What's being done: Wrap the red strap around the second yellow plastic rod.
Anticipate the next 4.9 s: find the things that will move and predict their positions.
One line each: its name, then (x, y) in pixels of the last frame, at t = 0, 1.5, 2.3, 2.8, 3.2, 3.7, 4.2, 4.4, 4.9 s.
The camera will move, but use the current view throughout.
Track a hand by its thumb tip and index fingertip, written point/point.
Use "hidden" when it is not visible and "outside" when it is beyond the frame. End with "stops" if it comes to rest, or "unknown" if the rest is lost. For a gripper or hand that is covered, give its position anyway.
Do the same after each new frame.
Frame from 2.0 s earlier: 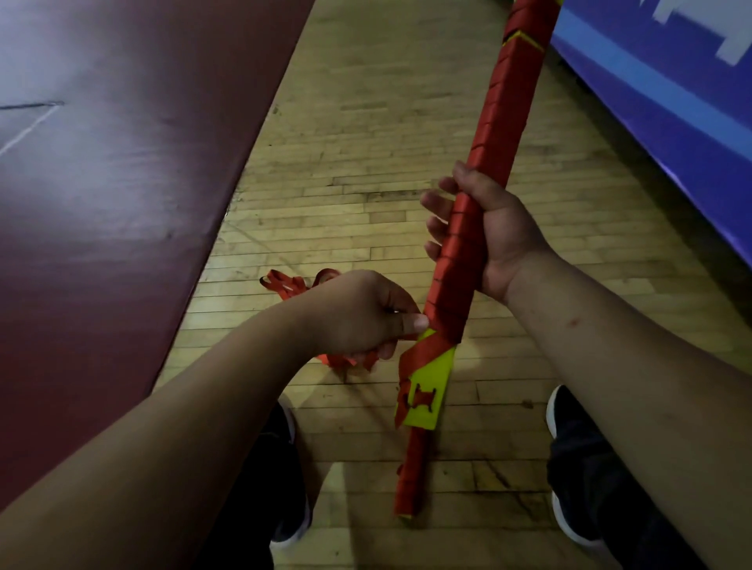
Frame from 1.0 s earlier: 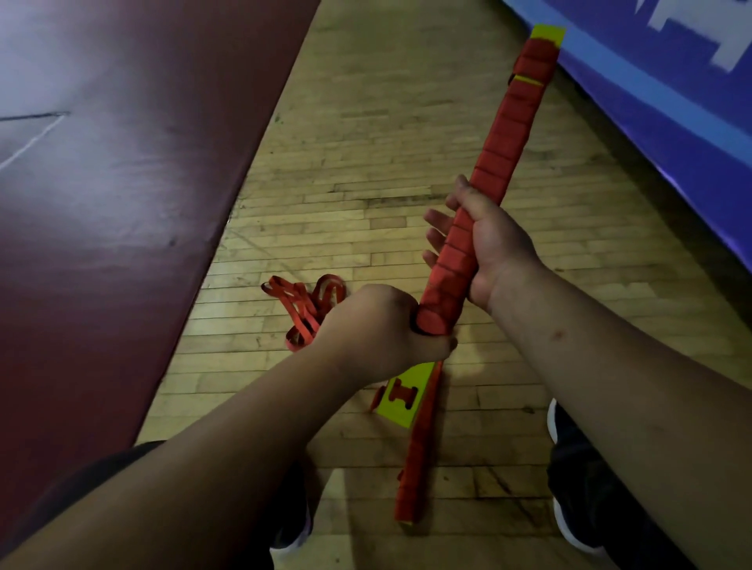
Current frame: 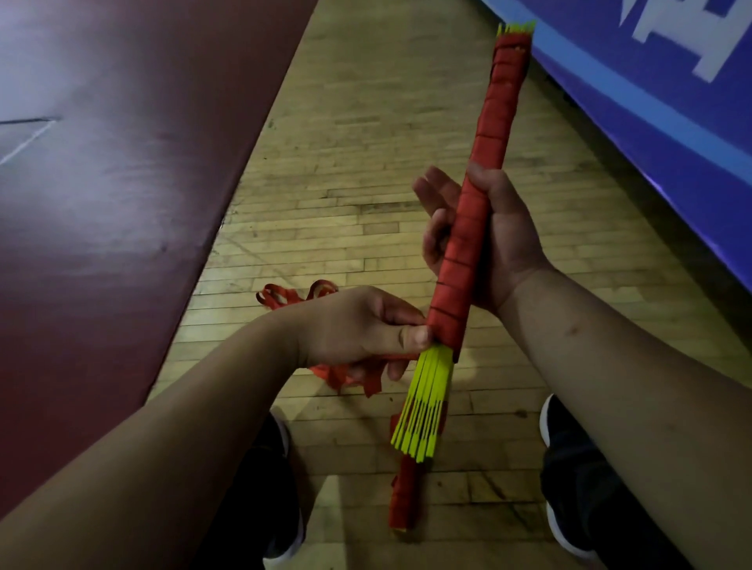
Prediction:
yellow plastic rod bundle wrapped in red: (468, 235) (467, 230) (484, 237) (468, 233) (463, 222) (474, 207) outside hidden hidden
red strap: (310, 300) (308, 305) (354, 390) (344, 390) (311, 310) (293, 320) (240, 453) hidden hidden
left hand: (437, 328)/(429, 356) (442, 331)/(414, 347) (448, 342)/(444, 368) (441, 339)/(435, 364) (429, 347)/(430, 369) (426, 355)/(411, 359) (490, 170)/(432, 199) unknown
right hand: (463, 170)/(427, 177) (444, 176)/(434, 199) (488, 156)/(440, 160) (448, 174)/(426, 185) (429, 200)/(429, 200) (433, 195)/(437, 201) outside unknown

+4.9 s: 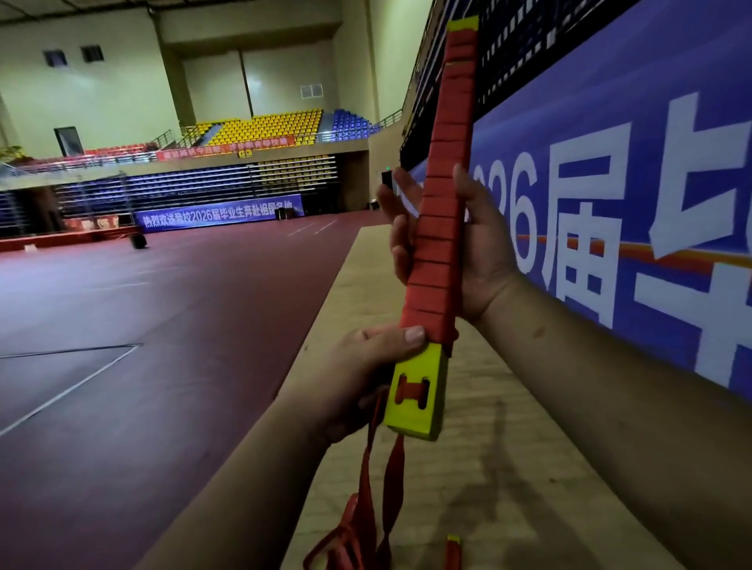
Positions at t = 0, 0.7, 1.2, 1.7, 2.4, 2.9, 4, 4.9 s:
yellow plastic rod bundle wrapped in red: (442, 223) (465, 385) (472, 423) (463, 427) (470, 441) (464, 431) (468, 427) (477, 440)
red strap: (367, 517) (418, 567) outside (381, 516) (434, 561) outside (382, 510) (429, 562)
left hand: (425, 338)/(431, 355) (469, 484)/(462, 508) (472, 522)/(458, 548) (473, 535)/(450, 545) (472, 507)/(465, 536) (462, 528)/(465, 540) (474, 537)/(456, 543) (475, 510)/(464, 546)
right hand: (446, 174)/(391, 178) (444, 369)/(430, 372) (452, 419)/(449, 418) (441, 420)/(441, 420) (457, 420)/(438, 407) (446, 430)/(434, 419) (448, 430)/(444, 420) (473, 409)/(454, 404)

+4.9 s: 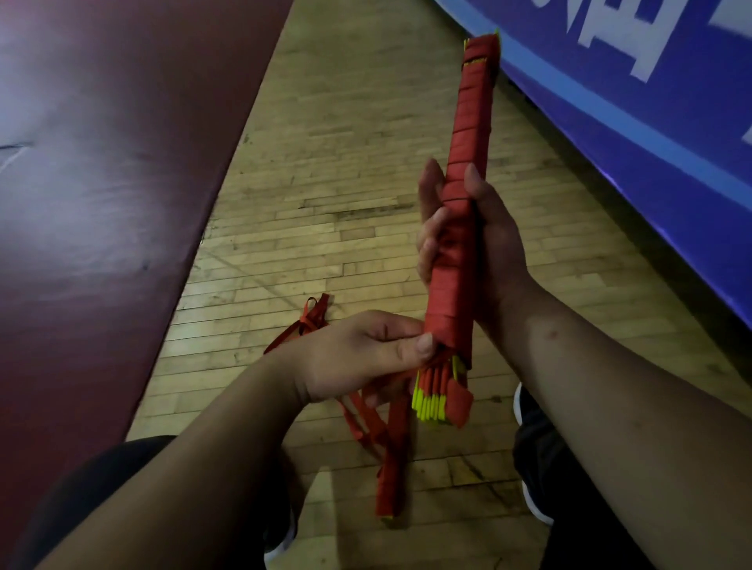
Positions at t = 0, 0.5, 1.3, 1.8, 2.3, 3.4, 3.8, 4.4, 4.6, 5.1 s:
yellow plastic rod bundle wrapped in red: (459, 229) (455, 211) (459, 207) (463, 212) (450, 206) (452, 214) (450, 205) (446, 214) (449, 216) (453, 214)
red strap: (364, 409) (352, 406) (358, 411) (364, 411) (345, 406) (307, 329) (303, 330) (297, 335) (295, 339) (295, 324)
left hand: (445, 341)/(421, 378) (411, 339)/(399, 371) (416, 359)/(423, 374) (424, 364)/(433, 378) (404, 349)/(390, 373) (427, 381)/(430, 390) (415, 375)/(408, 377) (427, 390)/(387, 396) (427, 387)/(387, 387) (416, 370)/(409, 386)
right hand: (458, 178)/(424, 175) (426, 189)/(418, 191) (474, 168)/(419, 166) (453, 186)/(415, 177) (422, 196)/(410, 190) (426, 211)/(398, 187) (418, 217)/(402, 197) (412, 232)/(415, 220) (415, 230)/(415, 223) (463, 180)/(411, 183)

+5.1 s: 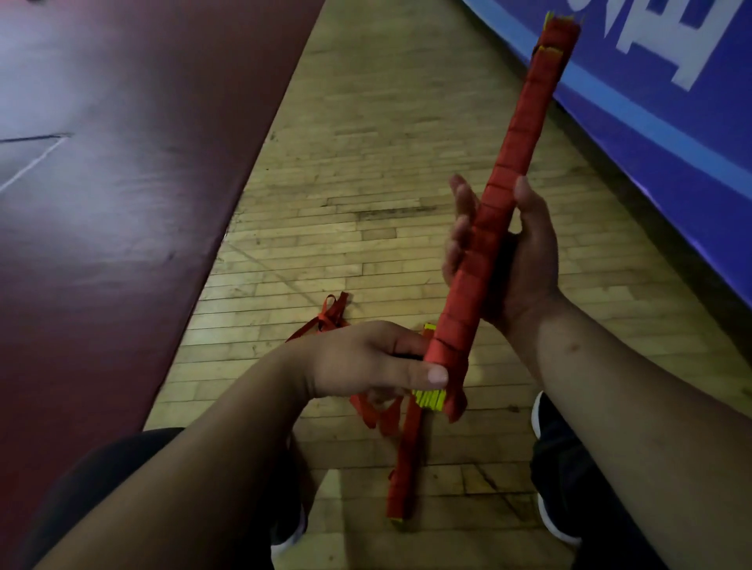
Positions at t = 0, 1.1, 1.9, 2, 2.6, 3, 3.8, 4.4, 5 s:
yellow plastic rod bundle wrapped in red: (493, 217) (483, 210) (478, 212) (487, 218) (475, 209) (464, 207) (478, 233) (444, 215) (461, 214)
red strap: (329, 320) (331, 316) (320, 327) (321, 332) (331, 326) (326, 336) (332, 335) (327, 337) (329, 329)
left hand: (448, 373)/(441, 388) (405, 363)/(397, 386) (446, 388)/(424, 393) (450, 401)/(431, 409) (439, 387)/(440, 398) (438, 388)/(407, 396) (457, 404)/(465, 418) (421, 399)/(422, 396) (449, 379)/(439, 392)
right hand: (504, 183)/(448, 185) (446, 208)/(438, 208) (488, 183)/(435, 184) (487, 185)/(432, 180) (460, 200)/(435, 200) (422, 215)/(424, 220) (476, 194)/(420, 192) (411, 234)/(409, 224) (446, 201)/(422, 205)

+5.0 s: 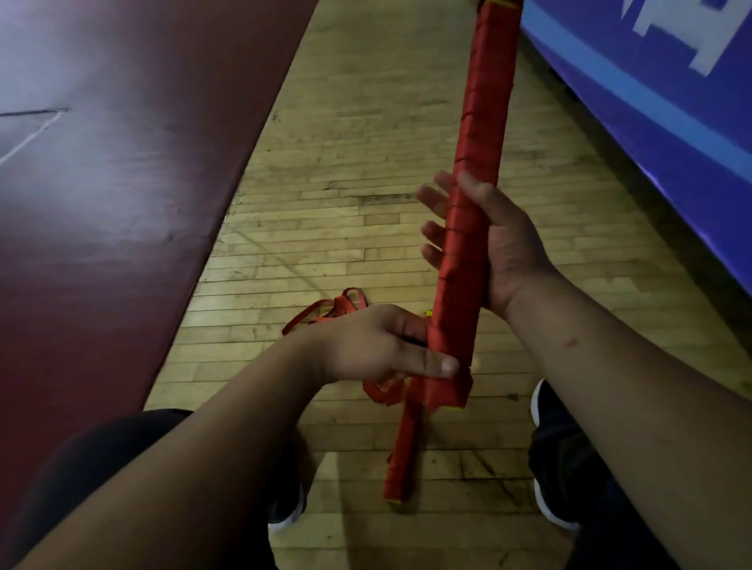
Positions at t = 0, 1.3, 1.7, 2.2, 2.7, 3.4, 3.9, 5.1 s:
yellow plastic rod bundle wrapped in red: (472, 194) (451, 209) (475, 246) (453, 234) (446, 236) (466, 267) (448, 246) (466, 285)
red strap: (333, 310) (326, 321) (335, 320) (333, 323) (330, 329) (334, 324) (321, 325) (328, 324)
left hand: (454, 363)/(443, 376) (454, 367)/(431, 377) (463, 406)/(437, 413) (438, 391)/(427, 387) (453, 367)/(415, 381) (448, 411)/(449, 420) (416, 381)/(415, 379) (452, 399)/(440, 408)
right hand: (457, 179)/(431, 185) (435, 186)/(426, 199) (461, 186)/(413, 178) (421, 217)/(410, 205) (413, 220)/(420, 226) (454, 182)/(414, 171) (421, 213)/(417, 205) (485, 167)/(412, 169)

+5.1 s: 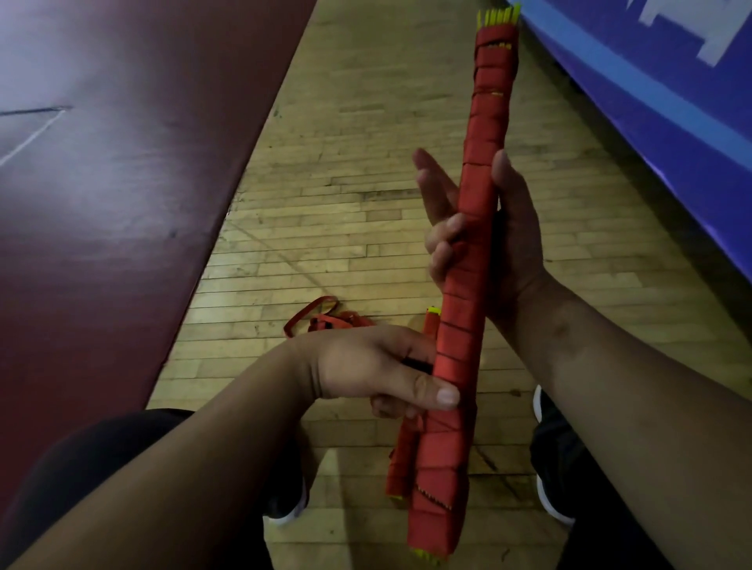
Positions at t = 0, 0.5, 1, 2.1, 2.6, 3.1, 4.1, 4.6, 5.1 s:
yellow plastic rod bundle wrapped in red: (465, 280) (460, 264) (450, 249) (453, 255) (462, 273) (442, 247) (458, 286) (443, 282) (419, 259)
red strap: (327, 320) (326, 316) (318, 317) (319, 321) (320, 321) (314, 323) (312, 323) (369, 397) (311, 325)
left hand: (452, 395)/(439, 404) (447, 393)/(439, 400) (423, 372)/(418, 383) (456, 346)/(434, 367) (459, 367)/(443, 385) (429, 360)/(425, 365) (452, 352)/(438, 380) (438, 358)/(423, 386) (437, 374)/(407, 387)
right hand: (485, 159)/(411, 162) (456, 175)/(419, 174) (424, 190)/(409, 192) (455, 169)/(424, 177) (467, 167)/(421, 180) (413, 196)/(399, 204) (464, 174)/(396, 189) (435, 185)/(395, 202) (393, 207)/(393, 214)

